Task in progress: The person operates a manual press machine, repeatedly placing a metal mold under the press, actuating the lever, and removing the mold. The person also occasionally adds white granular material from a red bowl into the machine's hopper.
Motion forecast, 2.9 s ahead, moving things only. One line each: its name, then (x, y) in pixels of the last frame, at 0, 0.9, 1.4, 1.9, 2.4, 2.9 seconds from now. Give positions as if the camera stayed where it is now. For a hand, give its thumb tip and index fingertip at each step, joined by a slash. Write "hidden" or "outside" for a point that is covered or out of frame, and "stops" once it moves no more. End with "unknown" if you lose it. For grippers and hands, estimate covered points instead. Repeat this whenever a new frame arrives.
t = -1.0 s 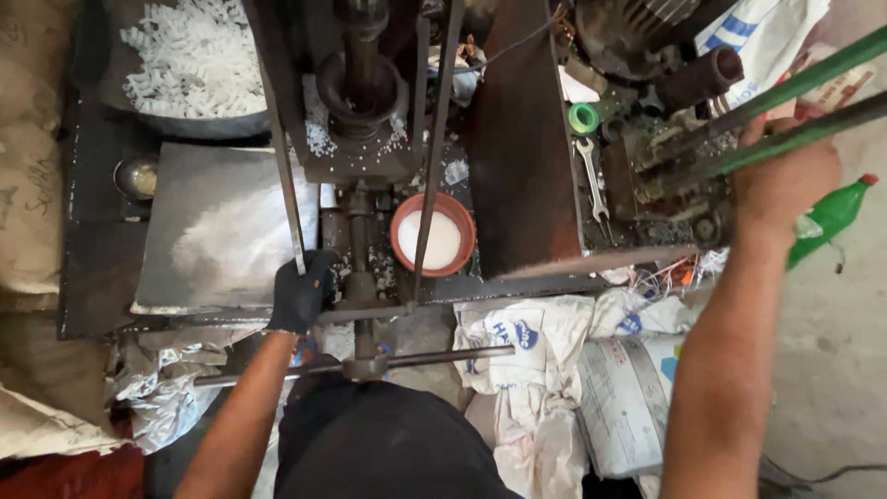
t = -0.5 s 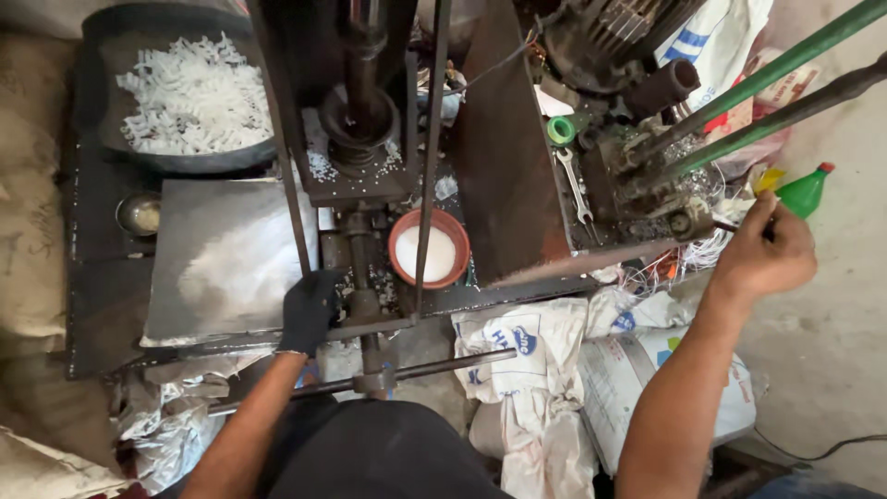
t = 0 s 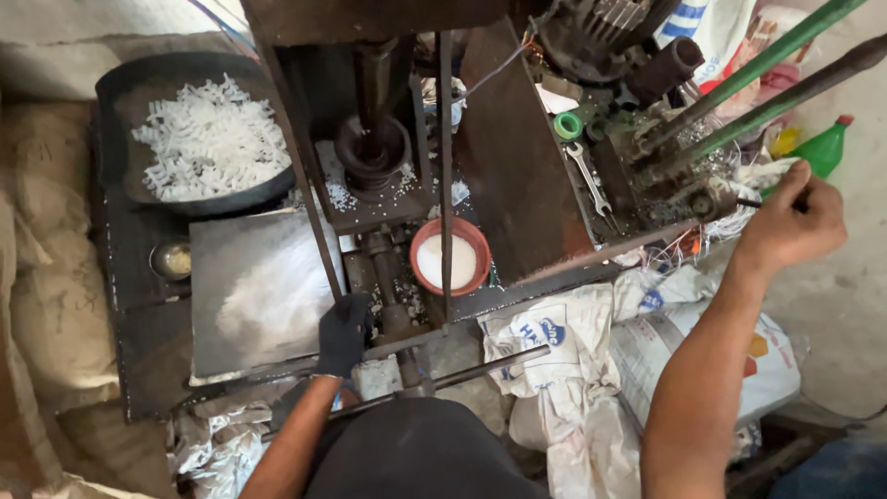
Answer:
black-handled control lever: (776, 207) (773, 166) stops
handful of white granules: hidden hidden hidden hidden (489, 228) (451, 126)
left hand: (363, 299)/(369, 310) (363, 302)/(368, 298) (363, 300)/(368, 296) (364, 301)/(369, 297) (369, 300)/(375, 299) (383, 300)/(387, 306)
right hand: (800, 175)/(796, 184) (448, 251)/(451, 238) (432, 262)/(435, 253) (441, 240)/(444, 251) (492, 200)/(493, 218) (482, 83)/(463, 105)

